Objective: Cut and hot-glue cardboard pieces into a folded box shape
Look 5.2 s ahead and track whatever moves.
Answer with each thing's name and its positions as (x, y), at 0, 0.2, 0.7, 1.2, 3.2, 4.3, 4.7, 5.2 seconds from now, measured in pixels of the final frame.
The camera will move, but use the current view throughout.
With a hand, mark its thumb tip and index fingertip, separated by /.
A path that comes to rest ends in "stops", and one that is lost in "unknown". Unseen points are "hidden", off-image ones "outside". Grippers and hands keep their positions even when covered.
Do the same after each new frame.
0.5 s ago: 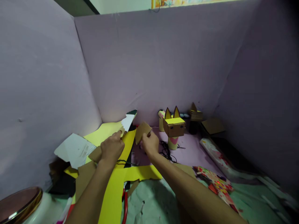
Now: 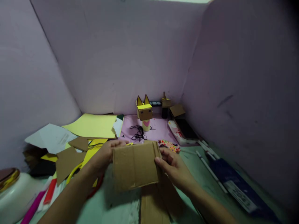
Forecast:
wide long cardboard strip: (152, 202) (152, 202) (152, 202) (152, 202) (152, 202) (144, 202) (147, 202) (140, 192)
narrow cardboard strip: (171, 198) (171, 198) (171, 198) (171, 198) (163, 168) (158, 173) (158, 173) (160, 178)
square cardboard piece with shipping label: (136, 166) (147, 199) outside (98, 178) (114, 172) stops
left hand: (125, 143)/(126, 145) (118, 161)/(122, 165) outside/(146, 199) (122, 185)/(114, 191) (107, 169)/(107, 170) (100, 169)/(88, 155) (147, 207)/(135, 218) (130, 190)/(127, 201)
right hand: (156, 158)/(152, 155) (164, 162)/(162, 167) (169, 162)/(168, 172) (167, 163)/(165, 174) (165, 172)/(165, 157) (158, 204)/(162, 203) (160, 193)/(163, 196) (164, 185)/(164, 183)

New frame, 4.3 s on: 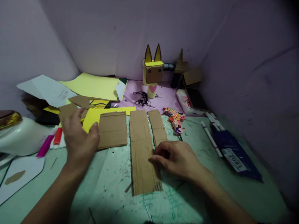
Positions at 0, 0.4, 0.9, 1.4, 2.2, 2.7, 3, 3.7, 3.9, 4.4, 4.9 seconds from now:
colorful patterned glue gun: (175, 118) (175, 118) (175, 118) (175, 118) (175, 118) (175, 118) (175, 118) (175, 118) (175, 118) (175, 118) (181, 111)
wide long cardboard strip: (143, 151) (145, 152) (139, 145) (143, 138) (143, 139) (144, 133) (143, 133) (143, 127) (143, 126) stops
narrow cardboard strip: (158, 132) (158, 132) (160, 136) (160, 141) (159, 142) (158, 143) (158, 143) (157, 142) (157, 143) (160, 144) (160, 144)
left hand: (100, 122)/(86, 107) (144, 156)/(133, 161) (130, 142)/(126, 150) (133, 136)/(132, 143) (134, 139)/(133, 141) (147, 150)/(153, 138) (150, 154)/(152, 138) (152, 155)/(152, 137) (153, 155)/(153, 137) (150, 152)/(153, 136) (149, 152)/(155, 134)
right hand: (155, 155)/(158, 155) (158, 148)/(159, 150) (162, 143)/(163, 141) (163, 154)/(163, 138) (165, 159)/(161, 144) (163, 162)/(159, 144) (162, 162)/(158, 144) (161, 152)/(154, 136) (158, 151)/(152, 135) (178, 126)/(181, 129) (179, 119)/(177, 128)

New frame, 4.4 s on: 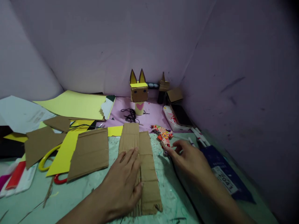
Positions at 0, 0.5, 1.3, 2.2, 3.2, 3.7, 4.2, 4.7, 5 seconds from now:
colorful patterned glue gun: (164, 134) (169, 130) (163, 131) stops
wide long cardboard strip: (129, 148) (129, 147) (130, 170) (114, 171) (119, 166) (119, 166) (118, 166) (119, 163) (119, 160)
narrow cardboard strip: (149, 171) (149, 171) (148, 172) (121, 175) (123, 172) (125, 170) (123, 171) (126, 167) (126, 167)
left hand: (138, 183)/(142, 161) (138, 183)/(144, 158) (126, 177)/(137, 150) (100, 187)/(110, 189) (115, 219)/(125, 189) (112, 218)/(125, 191) (109, 199)/(122, 187) (116, 206)/(125, 189) (115, 206)/(128, 183)
right hand: (166, 147)/(170, 149) (167, 138)/(166, 148) (145, 165)/(155, 163) (126, 166)/(137, 162) (131, 163)/(134, 166) (127, 205)/(127, 182) (126, 210)/(124, 182) (126, 208)/(123, 178) (127, 204)/(124, 177)

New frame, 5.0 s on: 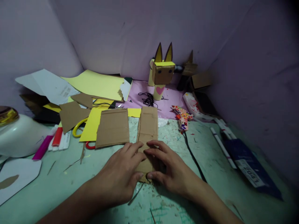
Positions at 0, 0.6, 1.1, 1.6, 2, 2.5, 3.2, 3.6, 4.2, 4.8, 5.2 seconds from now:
wide long cardboard strip: (141, 137) (142, 133) (141, 136) (155, 159) (157, 155) (131, 110) stops
narrow cardboard strip: (148, 143) (148, 143) (147, 146) (143, 147) (144, 146) (146, 151) (145, 142) (148, 142) (141, 120) stops
square cardboard piece with shipping label: (113, 128) (113, 128) (113, 128) (115, 125) (112, 126) (112, 126) (113, 126) (119, 123) (121, 125) stops
stack of pale yellow sheets: (97, 85) (97, 85) (97, 85) (97, 85) (97, 85) (97, 85) (97, 85) (97, 85) (97, 85) (96, 83) (93, 78)
angular brown cardboard scrap: (72, 115) (72, 115) (72, 115) (72, 115) (72, 115) (72, 115) (72, 115) (72, 115) (63, 107) (69, 107) (70, 107)
left hand: (138, 172)/(148, 157) (141, 167)/(148, 147) (142, 167)/(147, 148) (115, 141)/(123, 129) (145, 140)/(140, 139) (139, 136)/(143, 135) (100, 146)/(106, 119) (103, 139)/(111, 123) (79, 119)/(85, 112) (79, 118)/(81, 111) (78, 117)/(81, 112)
right hand: (148, 173)/(145, 151) (149, 145)/(143, 137) (145, 133)/(141, 121) (155, 142)/(149, 131) (155, 137)/(154, 126) (157, 136)/(158, 127) (155, 178)/(151, 172) (151, 172)/(151, 172) (137, 109)/(137, 111) (114, 106)/(108, 97) (114, 93)/(110, 91)

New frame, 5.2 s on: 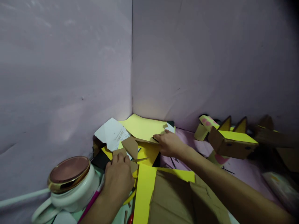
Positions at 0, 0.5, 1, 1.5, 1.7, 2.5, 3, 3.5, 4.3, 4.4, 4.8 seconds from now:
square cardboard piece with shipping label: (171, 198) (171, 198) (171, 198) (171, 198) (171, 198) (171, 198) (171, 198) (172, 207) outside outside outside
angular brown cardboard scrap: (121, 155) (122, 156) (126, 159) (131, 162) (131, 163) (130, 159) (141, 164) (158, 204) stops
left hand: (126, 170)/(128, 161) (127, 168)/(127, 160) (126, 165)/(125, 160) (146, 190)/(147, 178) (149, 195)/(148, 181) (130, 174)/(131, 167) (148, 178)/(144, 169) (172, 203)/(161, 172) outside outside unknown
right hand: (162, 147)/(157, 143) (166, 131)/(160, 126) (161, 155)/(148, 140) (154, 165)/(145, 147) (157, 162)/(147, 148) (185, 178)/(177, 166) outside unknown

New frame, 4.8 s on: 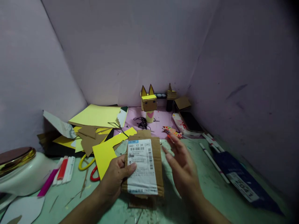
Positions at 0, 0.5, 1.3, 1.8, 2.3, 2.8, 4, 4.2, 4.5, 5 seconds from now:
wide long cardboard strip: (142, 203) (142, 203) (142, 203) (142, 203) (142, 203) (142, 203) (151, 182) (148, 171) (144, 157) (144, 156)
narrow cardboard strip: (140, 135) (140, 135) (140, 135) (140, 135) (140, 135) (140, 135) (145, 165) (143, 163) (140, 161) (140, 164)
square cardboard piece with shipping label: (143, 167) (148, 171) (144, 175) (149, 164) (148, 164) (149, 164) (169, 145) (179, 167) (165, 174) (162, 175)
left hand: (142, 167)/(143, 159) (147, 168)/(148, 164) (135, 154)/(140, 153) (146, 172)/(146, 163) (146, 173)/(146, 164) (146, 172)/(147, 164) (143, 181)/(143, 161) unknown
right hand: (163, 157)/(160, 142) (147, 169)/(146, 163) (146, 168)/(141, 162) (153, 161)/(148, 156) (152, 160)/(148, 156) (152, 160)/(148, 155) (176, 147)/(176, 140) (182, 165)/(182, 161) (173, 174)/(167, 175) (156, 205)/(146, 172)

